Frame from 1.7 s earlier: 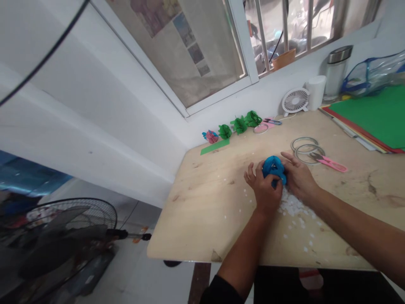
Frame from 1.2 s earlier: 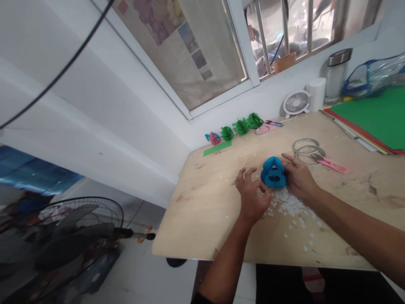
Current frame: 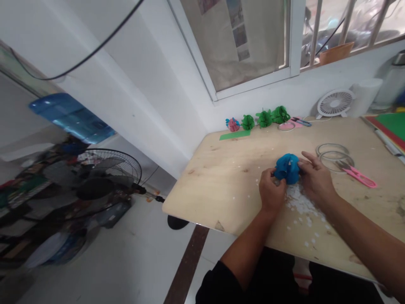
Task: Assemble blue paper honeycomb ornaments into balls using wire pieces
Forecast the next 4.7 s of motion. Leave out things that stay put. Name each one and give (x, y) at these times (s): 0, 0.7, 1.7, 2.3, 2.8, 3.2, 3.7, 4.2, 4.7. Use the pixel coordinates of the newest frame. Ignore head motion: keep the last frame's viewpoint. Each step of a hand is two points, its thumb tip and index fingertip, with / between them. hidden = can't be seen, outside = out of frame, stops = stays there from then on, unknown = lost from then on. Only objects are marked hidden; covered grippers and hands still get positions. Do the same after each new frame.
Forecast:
left hand: (282, 181)/(277, 170) (281, 178)/(281, 172) (278, 181)/(282, 172) (282, 170)/(279, 163) (284, 172)/(281, 163) (282, 171)/(279, 164) (281, 171)/(284, 165) stops
right hand: (296, 163)/(301, 154) (292, 163)/(297, 153) (290, 164)/(296, 153) (289, 163)/(292, 153) (285, 166)/(288, 153) (288, 165)/(289, 154) (288, 166)/(289, 153) (284, 168)/(284, 155) (284, 168)/(284, 156)

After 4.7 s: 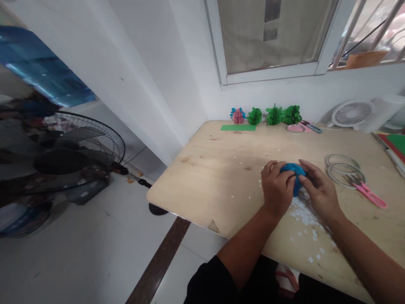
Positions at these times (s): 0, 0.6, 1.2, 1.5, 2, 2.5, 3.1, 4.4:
blue paper honeycomb ornament: (294, 177) (293, 178) (292, 179) (293, 179) (297, 181) (295, 182) (294, 182) (294, 186)
left hand: (294, 175)/(297, 174) (293, 178)/(295, 179) (273, 169)/(271, 158) (288, 173)/(289, 166) (293, 177)/(293, 170) (290, 176)/(291, 169) (288, 173)/(290, 169) (288, 172)/(288, 173)
right hand: (298, 176)/(298, 162) (298, 175)/(299, 161) (299, 175)/(302, 161) (298, 175)/(301, 161) (298, 177)/(300, 161) (300, 177)/(299, 161) (300, 177)/(298, 162) (293, 181)/(294, 178)

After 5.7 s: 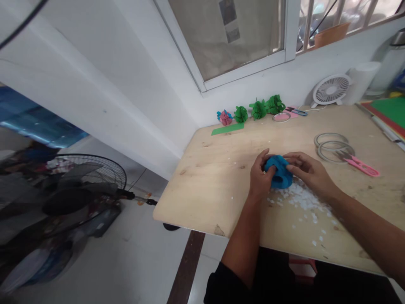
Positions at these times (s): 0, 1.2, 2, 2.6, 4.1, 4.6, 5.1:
left hand: (277, 166)/(270, 150) (289, 174)/(275, 153) (274, 168)/(269, 152) (270, 168)/(271, 156) (275, 162)/(270, 160) (272, 164)/(271, 164) (271, 164)/(270, 166)
right hand: (285, 166)/(283, 159) (287, 164)/(286, 151) (295, 156)/(295, 152) (290, 161)/(289, 155) (285, 167)/(284, 162) (286, 167)/(282, 163) (285, 168)/(279, 162)

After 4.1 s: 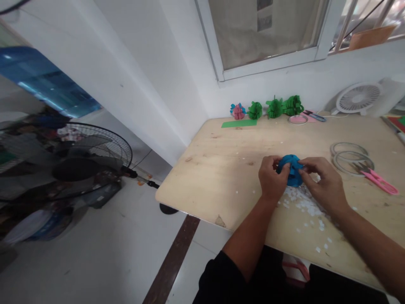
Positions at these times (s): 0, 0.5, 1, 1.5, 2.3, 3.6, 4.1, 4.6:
left hand: (287, 164)/(283, 161) (284, 165)/(283, 165) (283, 165)/(282, 166) (283, 166)/(283, 166) (283, 165)/(280, 168) (283, 163)/(284, 169) (286, 169)/(291, 165) (291, 173)/(296, 166)
right hand: (299, 170)/(298, 165) (300, 170)/(296, 165) (299, 171)/(293, 164) (300, 170)/(298, 166) (296, 173)/(291, 169) (292, 174)/(292, 168) (302, 170)/(300, 166) (302, 171)/(301, 167)

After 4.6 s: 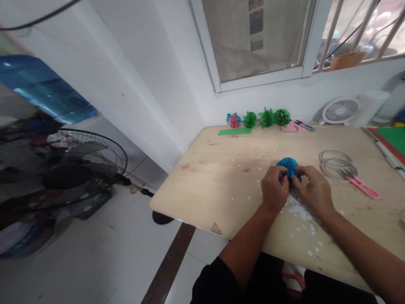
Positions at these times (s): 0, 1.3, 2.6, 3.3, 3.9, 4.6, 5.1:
left hand: (284, 179)/(288, 172) (288, 180)/(286, 168) (286, 178)/(291, 173) (280, 176)/(285, 170) (298, 184)/(287, 165) (283, 181)/(283, 171) (283, 180)/(284, 175)
right hand: (294, 176)/(293, 173) (297, 172)/(298, 172) (298, 173)/(297, 172) (291, 177)/(292, 170) (301, 172)/(300, 172) (300, 170)/(301, 171) (297, 174)/(298, 171)

